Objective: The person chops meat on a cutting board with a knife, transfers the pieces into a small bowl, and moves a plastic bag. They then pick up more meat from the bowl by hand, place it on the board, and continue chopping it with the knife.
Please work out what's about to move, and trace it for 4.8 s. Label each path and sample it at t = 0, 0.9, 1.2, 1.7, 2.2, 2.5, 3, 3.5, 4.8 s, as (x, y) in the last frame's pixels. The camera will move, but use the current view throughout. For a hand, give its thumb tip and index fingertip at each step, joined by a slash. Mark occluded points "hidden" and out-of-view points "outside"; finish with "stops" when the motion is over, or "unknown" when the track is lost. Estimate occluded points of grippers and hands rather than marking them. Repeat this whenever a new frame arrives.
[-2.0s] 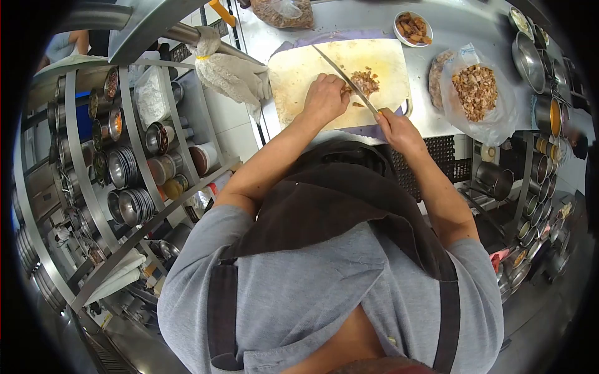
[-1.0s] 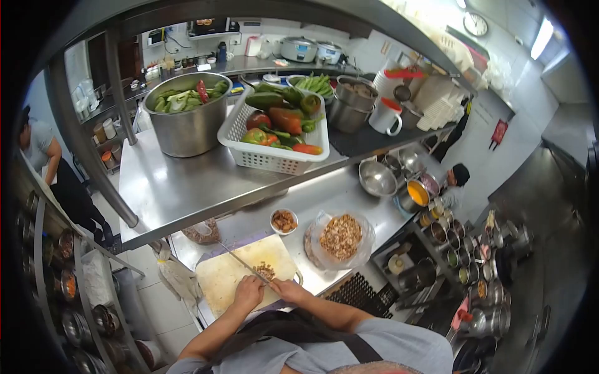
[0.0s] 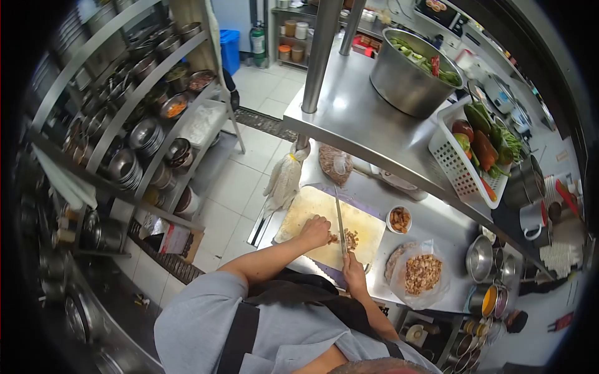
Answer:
long knife with yellow handle: (342, 232) (341, 233) (345, 231) (368, 245) (368, 253) (368, 254) (368, 254) (342, 244) (338, 234)
left hand: (328, 233)/(326, 227) (333, 243)/(334, 242) (325, 216)/(326, 207) (349, 196)/(347, 195) (354, 190)/(351, 186) (356, 188)/(353, 185) (345, 226)/(350, 222) (335, 242)/(336, 240) (329, 244)/(331, 239)
right hand: (346, 253)/(346, 257) (348, 253)/(347, 254) (352, 253)/(351, 256) (366, 270)/(362, 273) (365, 278)/(362, 280) (366, 278)/(363, 279) (367, 278)/(364, 279) (349, 268)/(348, 270) (345, 255)/(345, 256)

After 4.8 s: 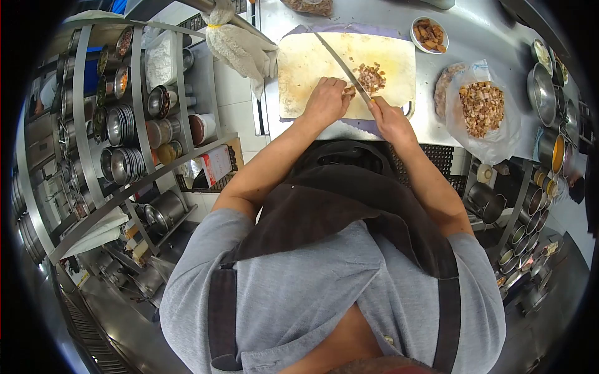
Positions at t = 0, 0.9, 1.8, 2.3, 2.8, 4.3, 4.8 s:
long knife with yellow handle: (351, 77) (341, 77) (353, 82) (341, 70) (396, 72) (408, 75) (393, 93)
pile of chopped meat: (371, 78) (371, 78) (371, 78) (371, 78) (371, 78) (383, 91) (376, 89)
left hand: (347, 93)/(346, 86) (346, 92)/(345, 91) (348, 98)/(348, 96) (349, 93)/(349, 91) (320, 37)/(318, 28) (384, 80)/(383, 78) (384, 62)/(383, 53)
right hand: (371, 101)/(374, 102) (359, 96)/(363, 97) (374, 109)/(376, 109) (362, 93)/(364, 92) (405, 103)/(404, 104) (418, 104)/(414, 105) (400, 116)/(406, 110)

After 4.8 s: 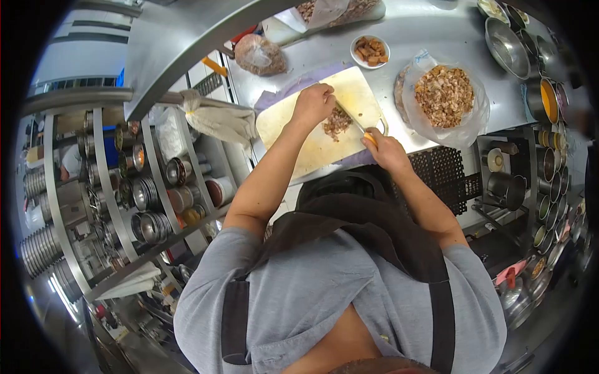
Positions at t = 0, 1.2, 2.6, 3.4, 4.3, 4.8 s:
long knife with yellow handle: (352, 120) (359, 119) (320, 127) (309, 132) (316, 122) (319, 125)
left hand: (333, 96)/(331, 88) (374, 50)/(380, 44) (300, 131)/(299, 129) (299, 131)/(299, 130) (301, 130)/(306, 124) (309, 129)/(306, 126)
right hand: (363, 138)/(370, 131) (371, 138)/(374, 132) (345, 145)/(348, 145) (331, 149)/(337, 149) (339, 143)/(342, 142) (337, 141)/(344, 146)

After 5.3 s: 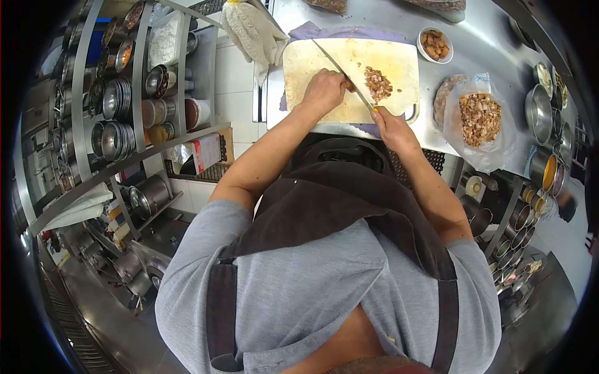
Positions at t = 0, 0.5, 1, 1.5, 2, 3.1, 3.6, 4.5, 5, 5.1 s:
long knife with yellow handle: (350, 82) (343, 74) (339, 68) (340, 59) (362, 70) (369, 86) (366, 86) (355, 75) (357, 80) (351, 73)
browned meat chunk: (348, 85) (340, 75) (341, 76) (342, 77) (346, 75) (348, 77) (359, 89) stops
left hand: (342, 82)/(343, 82) (332, 69)/(332, 70) (333, 70)/(334, 72) (336, 71)/(334, 71) (335, 79)/(338, 74) (345, 80)/(349, 70) (356, 93)/(355, 82) (356, 92)/(356, 85) stops
right hand: (374, 111)/(376, 111) (361, 92)/(364, 97) (361, 94)/(365, 101) (361, 87)/(362, 89) (376, 93)/(372, 102) (386, 115)/(384, 118) (386, 117)/(386, 118) (372, 99)/(376, 101) (378, 108)/(380, 110) (370, 100)/(372, 102)

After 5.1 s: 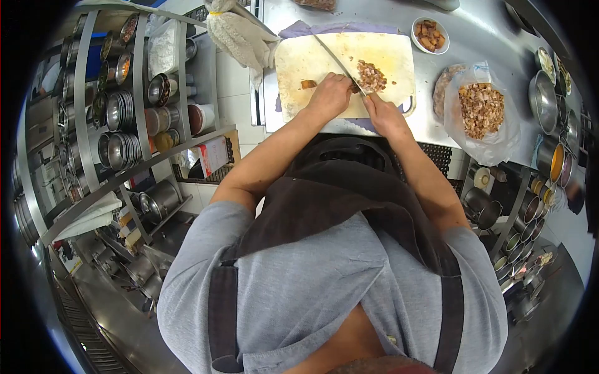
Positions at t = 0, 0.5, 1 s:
right hand: (365, 97)/(369, 98) (369, 103)/(372, 105) (378, 104)/(379, 105)

